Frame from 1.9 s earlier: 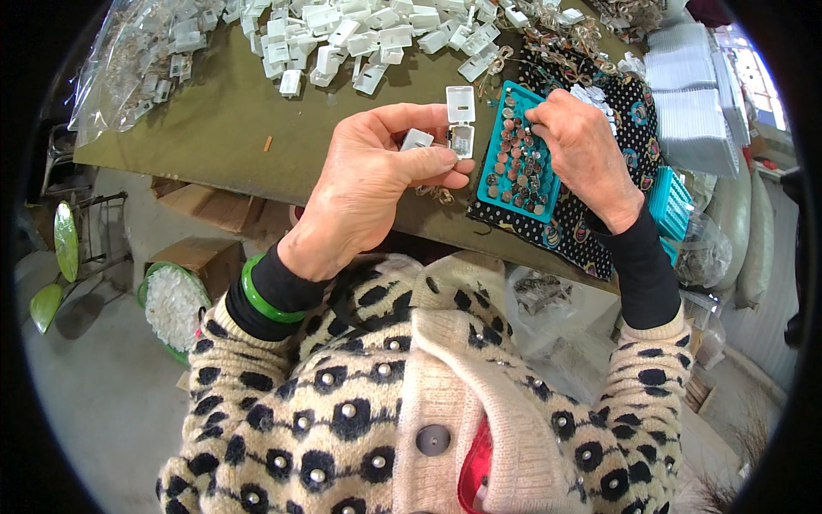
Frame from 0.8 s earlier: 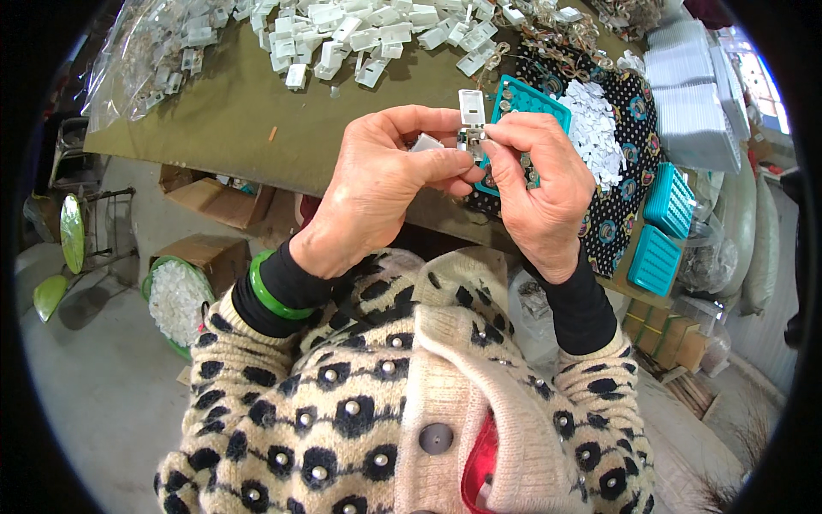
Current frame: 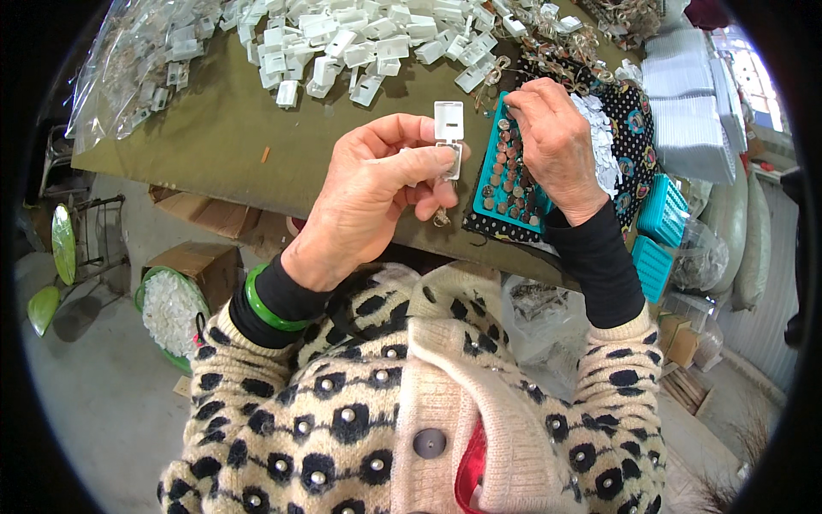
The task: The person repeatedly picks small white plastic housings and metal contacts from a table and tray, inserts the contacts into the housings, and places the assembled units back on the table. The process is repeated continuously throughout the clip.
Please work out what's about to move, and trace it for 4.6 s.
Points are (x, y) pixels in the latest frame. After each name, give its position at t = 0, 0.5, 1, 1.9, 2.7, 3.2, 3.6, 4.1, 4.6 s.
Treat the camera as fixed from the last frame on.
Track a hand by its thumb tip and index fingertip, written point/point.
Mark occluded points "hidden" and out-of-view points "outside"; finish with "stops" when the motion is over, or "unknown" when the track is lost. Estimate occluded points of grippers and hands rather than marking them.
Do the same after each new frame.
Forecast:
white hinged plastic housing: (448, 139) (466, 127) (465, 141) (453, 145) (476, 157) (467, 181) (450, 157) (441, 166) (447, 170)
coiled wire with metal contact: (442, 213) (454, 206) (439, 215) (420, 222) (448, 220) (468, 223) (463, 210) (452, 190) hidden
small round metal button cell: (465, 152) (467, 144) (457, 158) (444, 158) hidden hidden hidden hidden hidden
small round metal button cell: hidden (477, 133) (461, 151) (446, 150) hidden hidden hidden hidden hidden
small white plastic tab: hidden hidden hidden hidden hidden hidden hidden (586, 201) (565, 189)
left hand: (441, 148)/(451, 137) (445, 143)/(461, 121) (445, 153)/(452, 140) (428, 156)/(438, 140) (451, 157)/(459, 147) (449, 152)/(452, 170) (432, 160)/(437, 141) (427, 163)/(435, 145) (426, 160)/(447, 141)
right hand: (524, 116)/(513, 99) (488, 141)/(495, 130) (473, 158)/(476, 147) (473, 130)/(467, 100) (478, 171)/(487, 146) (455, 184)/(469, 153) (545, 204)/(543, 180) (598, 217)/(592, 209) (567, 194)/(572, 193)

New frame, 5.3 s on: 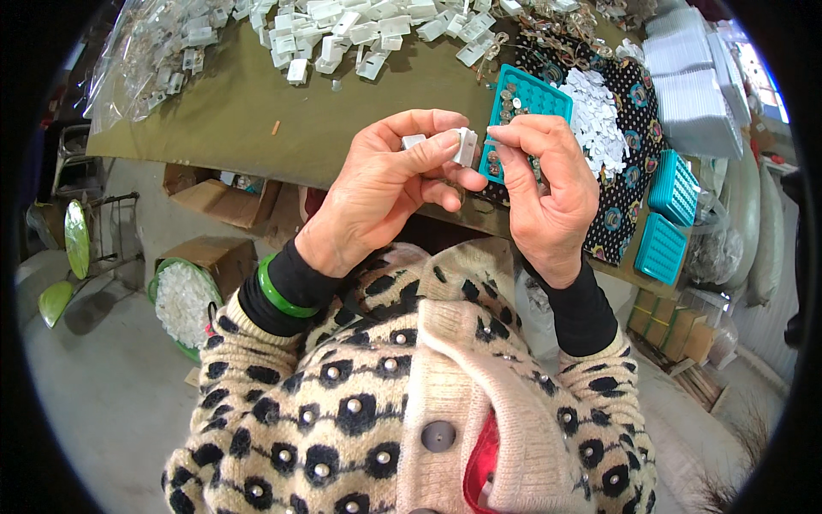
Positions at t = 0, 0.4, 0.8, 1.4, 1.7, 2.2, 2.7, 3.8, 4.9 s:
white hinged plastic housing: (464, 145) (461, 150) (455, 153) (454, 145) (456, 129) (448, 143) (425, 109) (415, 163) hidden
closed white plastic housing: (414, 141) (408, 145) (402, 147) (406, 139) (409, 133) (414, 122) (403, 115) (394, 164) hidden
coiled wire with metal contact: hidden hidden hidden hidden hidden (584, 51) (532, 94) (486, 137) (531, 79)
small white plastic tab: (489, 137) (472, 143) (465, 148) (461, 138) hidden hidden hidden hidden hidden
left hand: (445, 135)/(460, 121) (443, 135)/(457, 124) (445, 143)/(452, 137) (449, 129)/(455, 126) (445, 112)/(461, 107) (462, 111)/(467, 104) (468, 105)/(467, 101) (434, 106)/(435, 135) (475, 74)/(481, 53)
right hand: (507, 146)/(501, 134) (485, 152)/(479, 137) (477, 155)/(480, 147) (478, 141)/(481, 136) (529, 48)/(533, 41) (555, 51)/(550, 53) (538, 103)/(556, 56) (475, 133)/(477, 124) (527, 77)/(524, 66)

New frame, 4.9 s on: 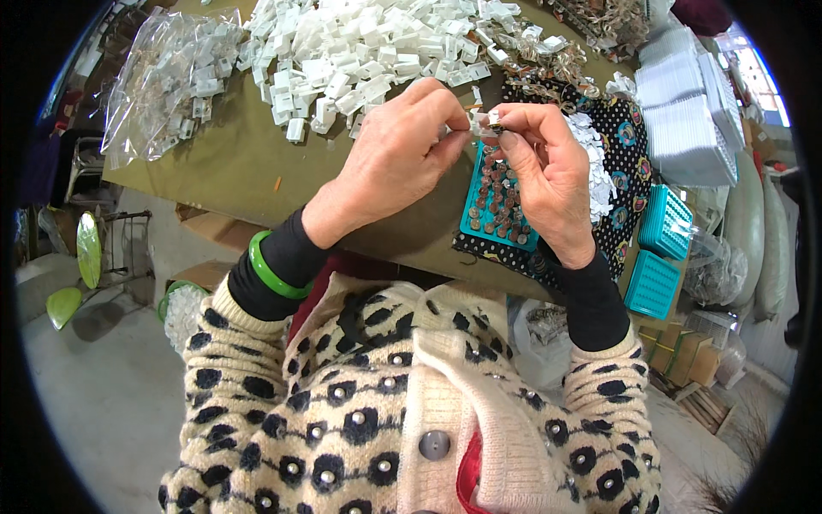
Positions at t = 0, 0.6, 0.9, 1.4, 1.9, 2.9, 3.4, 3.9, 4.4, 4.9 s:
white hinged plastic housing: hidden (390, 155) (380, 165) (379, 177) (383, 170) hidden hidden hidden hidden (386, 174)
closed white plastic housing: hidden (370, 169) (359, 177) (357, 186) (365, 178) (351, 186) (344, 190) (379, 196) (387, 192) (366, 182)
white hinged plastic housing: hidden (417, 133) (410, 144) (415, 156) (416, 153) (408, 154) (402, 158) (426, 183) (431, 185) (428, 154)
coiled wire with metal contact: (507, 134) (474, 191) (463, 200) (470, 230) (448, 184) (447, 187) (432, 228) (424, 247) (434, 244) hidden
left hand: (456, 130)/(460, 111) (418, 155)/(427, 119) (404, 169)/(413, 134) (409, 188)/(406, 156) (425, 176)/(418, 160) (410, 169)/(411, 146) (392, 174)/(405, 154) (420, 198)/(427, 179) (427, 200)/(430, 185) (418, 182)/(423, 145)
right hand: (503, 132)/(500, 122) (466, 162)/(461, 149) (445, 168)/(446, 156) (442, 174)/(442, 171) (448, 186)/(450, 178) (439, 185)/(435, 193) (487, 187)/(484, 168) (523, 165)/(524, 156) (525, 167)/(530, 166) (525, 186)/(522, 177)

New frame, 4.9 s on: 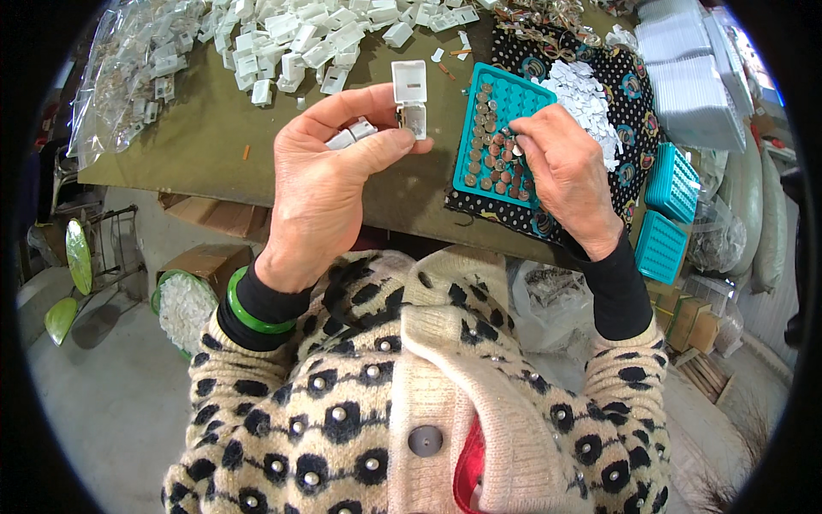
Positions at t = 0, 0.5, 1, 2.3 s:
white hinged plastic housing: (363, 128) (392, 139) (398, 144) (410, 154)
closed white plastic housing: (340, 140) (371, 144) (377, 150) (390, 159)
white hinged plastic housing: (411, 103) (434, 117) (441, 121) (459, 132)
small round metal button cell: hidden hidden (543, 132) (461, 145)
left hand: (402, 134)/(405, 94) (429, 143)/(430, 111) (435, 148)/(438, 117) (449, 166)/(449, 130)
right hand: (525, 139)/(521, 129) (534, 140)/(537, 135) (548, 138)/(544, 129) (480, 161)/(478, 145)

